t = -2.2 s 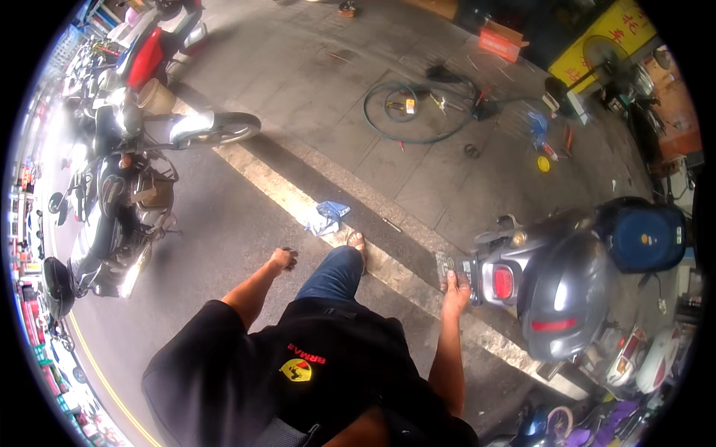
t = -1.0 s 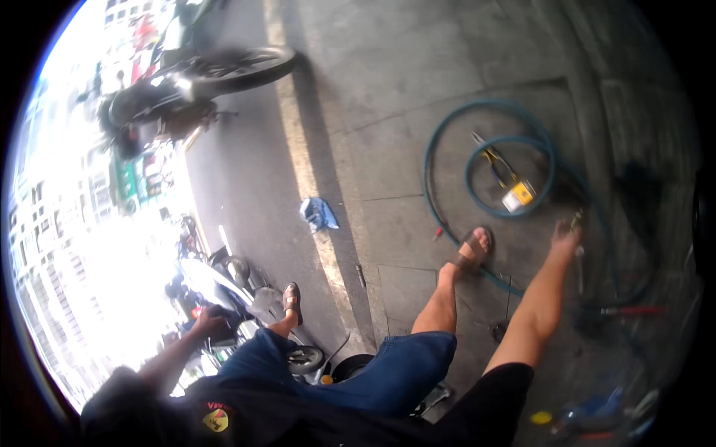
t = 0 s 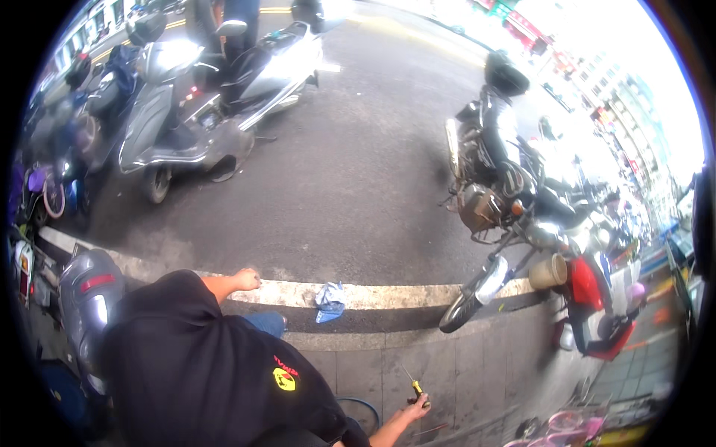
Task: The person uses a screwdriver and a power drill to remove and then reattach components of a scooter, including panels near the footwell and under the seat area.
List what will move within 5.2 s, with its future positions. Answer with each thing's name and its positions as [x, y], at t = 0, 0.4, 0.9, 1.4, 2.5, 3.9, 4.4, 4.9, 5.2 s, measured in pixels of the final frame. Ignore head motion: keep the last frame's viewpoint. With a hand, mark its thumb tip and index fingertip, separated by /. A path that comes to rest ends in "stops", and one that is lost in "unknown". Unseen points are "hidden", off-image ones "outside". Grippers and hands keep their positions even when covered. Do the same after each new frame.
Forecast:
yellow and black screwdriver: [417, 389] [414, 272] [334, 88] [315, 38] [287, 27] [284, 28] [284, 26] [288, 28] [291, 29]
left hand: [256, 285]/[256, 283] [262, 222]/[262, 224] [235, 210]/[238, 213] [256, 88]/[258, 91] [256, 35]/[257, 36] [283, 38]/[283, 46] [283, 37]/[283, 45] [278, 38]/[275, 43] [273, 24]/[276, 28]
right hand: [424, 391]/[423, 393] [424, 257]/[425, 265] [338, 74]/[339, 78] [316, 29]/[319, 29] [286, 21]/[287, 20] stops

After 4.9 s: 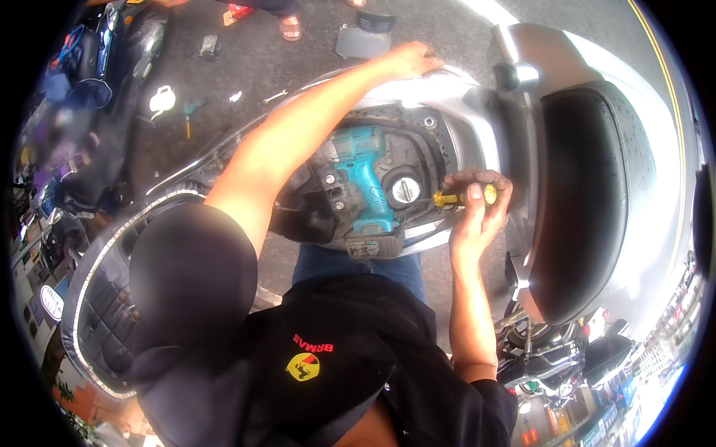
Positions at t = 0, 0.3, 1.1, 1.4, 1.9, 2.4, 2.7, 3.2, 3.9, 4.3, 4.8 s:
yellow and black screwdriver: [451, 199] [463, 194] [438, 182] [464, 160] [458, 137] [455, 131] [458, 128] [459, 133] [457, 174] [470, 202] [329, 210]
small metal bolt: hidden hidden [428, 165] [447, 141] [442, 131] [442, 127] [446, 124] [447, 123] hidden hidden hidden
left hand: [441, 62]/[430, 53] [422, 85]/[433, 83] [420, 149]/[438, 151] [435, 129]/[441, 124] [438, 132]/[438, 116] [436, 134]/[436, 111] [441, 138]/[442, 114] [443, 131]/[444, 113] [448, 165]/[448, 146] [465, 185]/[471, 189] [324, 193]/[337, 193]
right hand: [476, 184]/[482, 177] [459, 168]/[464, 160] [425, 180]/[440, 162] [447, 156]/[463, 146] [448, 135]/[457, 123] [447, 131]/[454, 118] [450, 129]/[458, 119] [448, 130]/[457, 120] [442, 120]/[455, 115] [446, 115]/[463, 109] [455, 114]/[472, 110]

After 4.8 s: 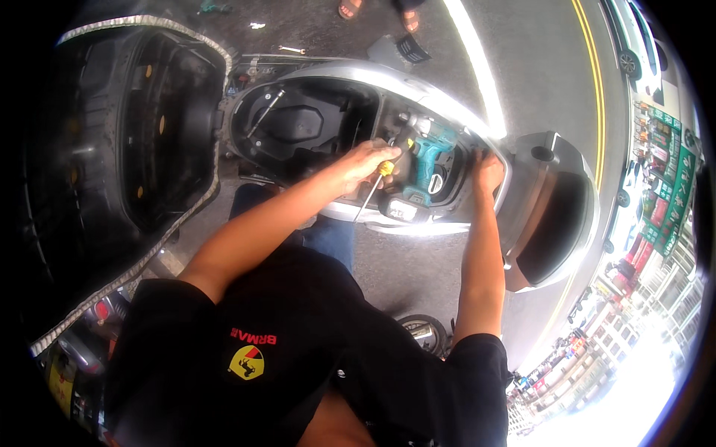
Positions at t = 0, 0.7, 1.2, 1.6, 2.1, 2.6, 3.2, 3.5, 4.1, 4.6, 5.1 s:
yellow and black screwdriver: [387, 167] [359, 92] [436, 81] [432, 83] [412, 69] [426, 81] [401, 66] [397, 60] [409, 69] stops
left hand: [400, 151]/[398, 157] [374, 97]/[370, 97] [438, 90]/[431, 78] [433, 91]/[424, 85] [419, 81]/[413, 73] [430, 91]/[422, 86] [410, 77]/[401, 77] [406, 73]/[397, 70] [414, 79]/[408, 77] stops
right hand: [476, 150]/[486, 153] [475, 147]/[484, 157] [473, 150]/[480, 157] [472, 152]/[478, 158] [471, 154]/[478, 162] [471, 151]/[471, 154] [472, 160]/[469, 163] [471, 155]/[467, 158] [469, 150]/[475, 162] stops

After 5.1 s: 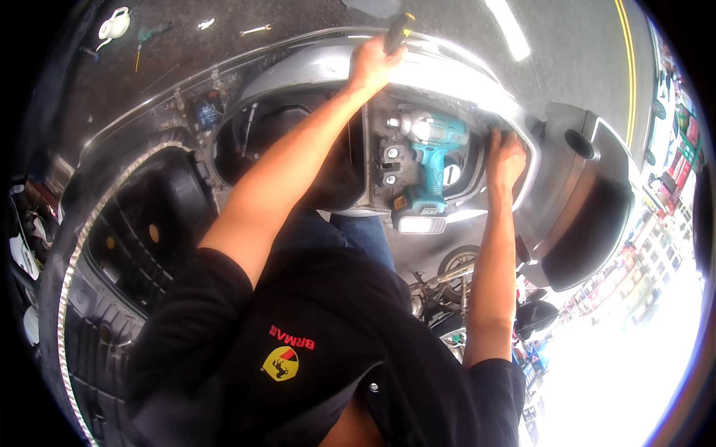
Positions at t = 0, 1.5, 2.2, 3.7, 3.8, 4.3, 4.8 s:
yellow and black screwdriver: [395, 37] [392, 30] [469, 238] [463, 258] [482, 266] [493, 238] [496, 221]
small metal bolt: hidden hidden [464, 241] [453, 225] [437, 234] hidden hidden
left hand: [405, 51]/[398, 45] [402, 46]/[394, 40] [461, 247]/[470, 227] [462, 216]/[462, 214] [447, 225]/[443, 230] [407, 226]/[410, 217] [398, 225]/[392, 211]
right hand: [494, 128]/[502, 137] [500, 121]/[504, 135] [469, 247]/[469, 230] [479, 253]/[483, 244] [493, 261]/[504, 255] [484, 246]/[504, 241] [488, 229]/[506, 219]

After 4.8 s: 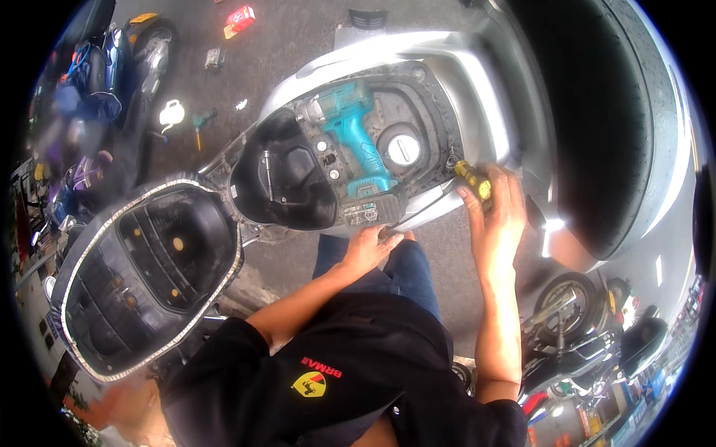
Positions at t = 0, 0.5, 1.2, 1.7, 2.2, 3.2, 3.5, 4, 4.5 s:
yellow and black screwdriver: [470, 177] [475, 184] [470, 189] [472, 187] [483, 184] [473, 187] [458, 144] [394, 135] [394, 135]
left hand: [398, 236]/[391, 222] [392, 225]/[384, 216] [453, 199]/[456, 206] [468, 182]/[481, 179] [470, 181]/[482, 186] [463, 176]/[472, 188] [466, 180]/[469, 193] [469, 184]/[470, 194] [469, 177]/[486, 174]
right hand: [462, 193]/[486, 169] [470, 196]/[490, 174] [467, 203]/[484, 182] [469, 200]/[488, 181] [482, 197]/[504, 176] [468, 200]/[488, 180] [453, 142]/[482, 119] [411, 107]/[433, 98] [480, 212]/[479, 209]

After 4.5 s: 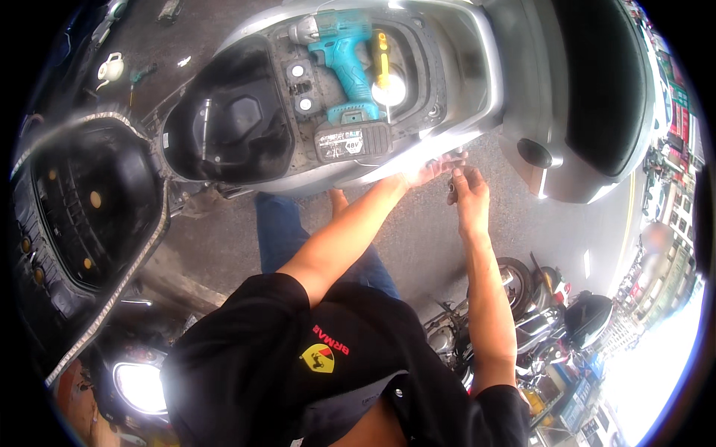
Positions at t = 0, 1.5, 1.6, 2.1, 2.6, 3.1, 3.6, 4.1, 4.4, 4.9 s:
small metal bolt: [460, 163] [451, 113] [457, 104] hidden hidden hidden hidden hidden hidden hidden
right hand: [454, 169]/[450, 168] [449, 109]/[457, 99] [457, 108]/[458, 94] [451, 109]/[455, 96] [452, 111]/[457, 99] [445, 112]/[454, 101] [449, 116]/[456, 103] [451, 115]/[456, 100] [450, 116]/[457, 102] [438, 110]/[451, 98]

